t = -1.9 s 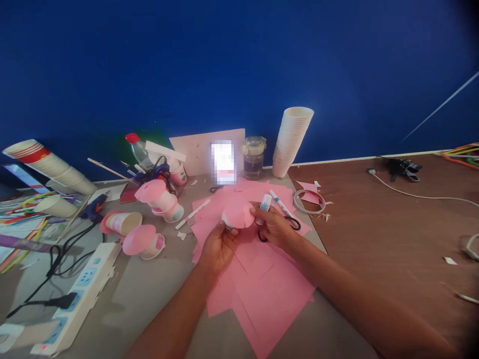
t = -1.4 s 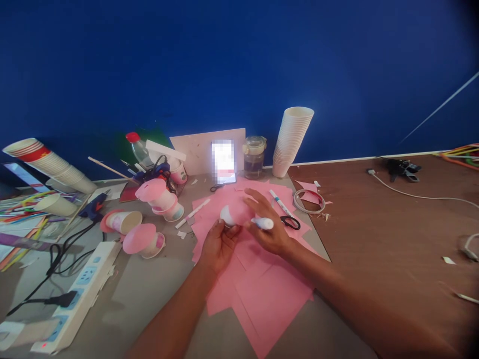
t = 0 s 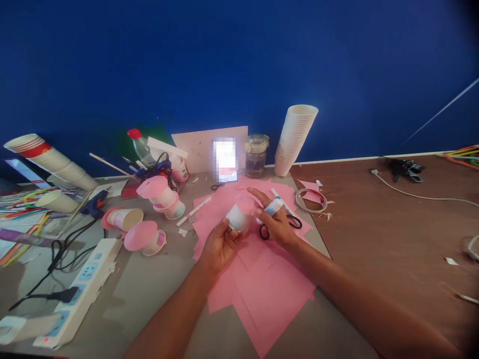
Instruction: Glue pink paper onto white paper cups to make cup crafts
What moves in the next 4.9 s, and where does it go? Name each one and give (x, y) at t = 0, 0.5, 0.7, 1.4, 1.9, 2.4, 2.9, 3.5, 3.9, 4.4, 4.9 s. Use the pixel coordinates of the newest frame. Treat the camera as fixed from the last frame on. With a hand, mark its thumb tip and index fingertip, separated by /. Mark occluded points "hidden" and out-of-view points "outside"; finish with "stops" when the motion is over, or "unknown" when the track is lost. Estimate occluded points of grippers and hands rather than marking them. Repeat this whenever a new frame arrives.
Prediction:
white paper cup: (239, 217) (242, 218) (244, 218) (245, 217) (248, 212) (244, 228) stops
pink paper circle: (246, 205) (249, 204) (251, 203) (250, 202) (256, 197) (245, 209) hidden hidden hidden (245, 212) (244, 212)
glue stick: (272, 208) (270, 207) (269, 205) (267, 206) (269, 203) (260, 212) (259, 214) stops
left hand: (229, 219)/(231, 222) (230, 218)/(236, 223) (232, 221)/(241, 224) (236, 222)/(246, 226) (228, 224)/(232, 224) (231, 228)/(238, 218) (227, 228)/(238, 216) (227, 228)/(238, 216) (230, 229)/(241, 217) stops
right hand: (255, 209)/(247, 190) (254, 207)/(247, 193) (256, 205)/(250, 192) (258, 201)/(250, 190) (262, 195)/(253, 190) (252, 207)/(242, 202) (251, 208)/(241, 203) stops

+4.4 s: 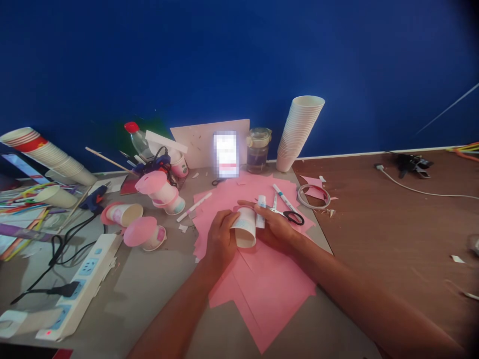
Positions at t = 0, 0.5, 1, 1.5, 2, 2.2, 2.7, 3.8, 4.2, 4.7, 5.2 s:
white paper cup: (245, 227) (244, 228) (230, 216) (230, 217) (229, 217) (229, 215) (230, 217) (226, 211) (231, 214) (231, 214) (239, 220)
glue stick: (261, 211) (260, 213) (267, 207) (261, 213) (259, 216) (263, 214) (264, 213) (269, 205) (259, 208) (264, 207) (263, 206)
left hand: (230, 226)/(241, 214) (230, 227)/(241, 215) (225, 214)/(228, 211) (225, 213)/(227, 213) (223, 213)/(226, 214) (225, 213)/(227, 213) (224, 211)/(227, 212) (227, 212)/(227, 206) (228, 215)/(229, 211) (228, 216)/(230, 211) (230, 219)/(234, 207)
right hand: (254, 205)/(241, 199) (253, 207)/(240, 201) (263, 198)/(244, 196) (256, 206)/(240, 198) (253, 211)/(239, 200) (257, 209)/(241, 200) (256, 210)/(241, 200) (254, 205)/(251, 201) (250, 208)/(250, 208) (254, 206)/(254, 209) (254, 206)/(252, 204)

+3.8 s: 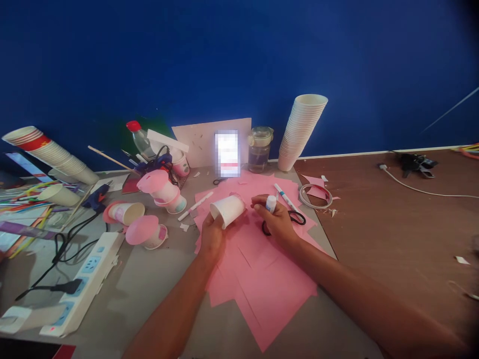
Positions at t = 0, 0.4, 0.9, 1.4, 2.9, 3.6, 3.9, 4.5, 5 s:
white paper cup: (228, 210) (232, 213) (233, 213) (240, 219) (245, 222) (247, 221) (247, 222) (247, 221) (242, 218)
pink paper circle: (242, 203) (245, 201) (246, 201) (245, 202) (246, 202) (247, 201) (247, 202) (253, 201) (258, 208)
glue stick: (271, 204) (261, 207) (265, 206) (265, 205) (266, 206) (267, 208) (268, 208) (283, 202) (274, 201)
left hand: (229, 212)/(228, 205) (229, 214)/(230, 210) (229, 215)/(231, 210) (231, 218)/(235, 206) (236, 224)/(233, 211) (230, 226)/(237, 215) (234, 227)/(233, 211) (233, 226)/(234, 215) (234, 218)/(233, 217)
right hand: (255, 204)/(252, 200) (251, 207)/(251, 207) (255, 205)/(256, 208) (255, 205)/(253, 203) (258, 205)/(258, 211) (261, 206)/(256, 203) (260, 207)/(256, 206) (270, 199)/(264, 199) (260, 201)/(257, 200)

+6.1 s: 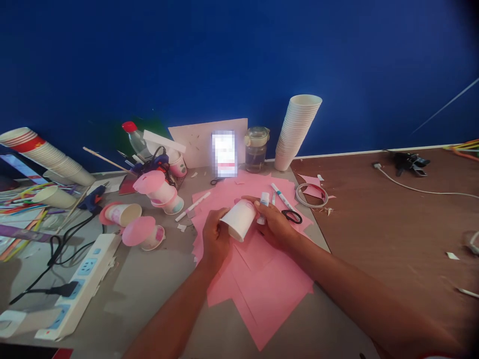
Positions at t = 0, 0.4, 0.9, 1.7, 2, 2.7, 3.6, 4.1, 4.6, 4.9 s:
white paper cup: (239, 219) (239, 219) (235, 216) (234, 221) (233, 221) (232, 220) (237, 212) (224, 209) stops
pink paper circle: (250, 203) (250, 203) (248, 205) (243, 206) (243, 208) (244, 211) (238, 228) (239, 219) (237, 218) (240, 220)
glue stick: (263, 207) (262, 207) (265, 207) (258, 211) (258, 212) (262, 205) (262, 201) (264, 203) (257, 213) (254, 214)
left hand: (225, 220)/(230, 211) (225, 220)/(231, 209) (227, 216)/(230, 210) (237, 221)/(228, 202) (236, 220)/(230, 202) (228, 212)/(228, 206) (249, 232)/(232, 203) (226, 212)/(225, 205) (221, 210)/(224, 201) (227, 213)/(227, 201)
right hand: (254, 201)/(244, 196) (255, 200)/(244, 196) (260, 200)/(245, 194) (254, 202)/(239, 197) (253, 203)/(237, 199) (252, 202)/(246, 197) (251, 205)/(250, 205) (250, 205)/(246, 197) (247, 208)/(238, 204) (246, 207)/(239, 209)

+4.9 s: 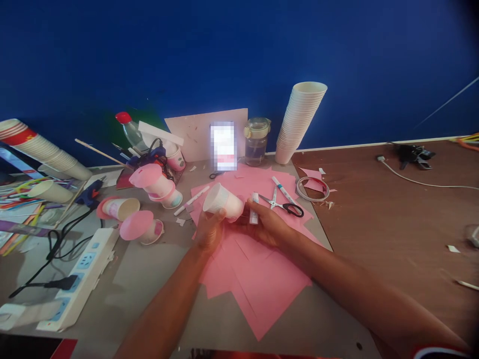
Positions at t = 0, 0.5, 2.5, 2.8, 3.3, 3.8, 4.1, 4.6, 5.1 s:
white paper cup: (224, 202) (227, 204) (234, 216) (237, 216) (227, 211) (229, 215) (211, 210) (214, 206) (211, 203)
pink paper circle: (239, 214) (242, 215) (252, 220) (252, 224) (245, 221) (246, 225) (228, 218) (229, 214) (221, 215)
glue stick: (254, 208) (253, 212) hidden hidden (250, 216) (250, 217) (250, 218) (250, 215) (249, 212)
left hand: (225, 207)/(226, 195) (233, 213)/(229, 197) (246, 228)/(231, 199) (246, 225)/(235, 205) (238, 219)/(229, 206) (243, 221)/(236, 219) (222, 210)/(226, 211) (219, 206)/(230, 206) (207, 200)/(228, 207)

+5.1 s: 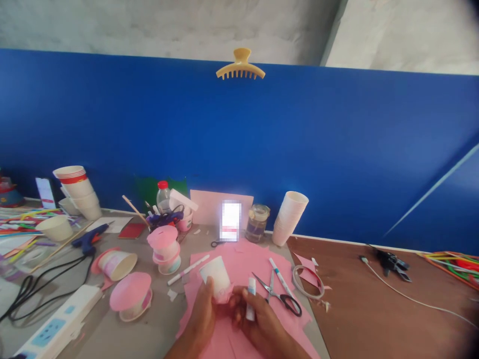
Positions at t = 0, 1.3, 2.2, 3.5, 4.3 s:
white paper cup: (216, 278) (224, 286) (228, 284) (226, 282) (229, 289)
pink paper circle: (224, 295) (234, 303) (241, 300) (242, 291) (247, 285)
glue stick: (251, 298) (253, 294) (258, 289) hidden (260, 284)
left hand: (214, 274)/(230, 286) (228, 286)/(234, 286) (233, 294)/(234, 283) (236, 292)/(226, 273) (220, 281)/(219, 265)
right hand: (242, 290)/(234, 291) (244, 299)/(248, 304) (247, 287)/(253, 296) unknown

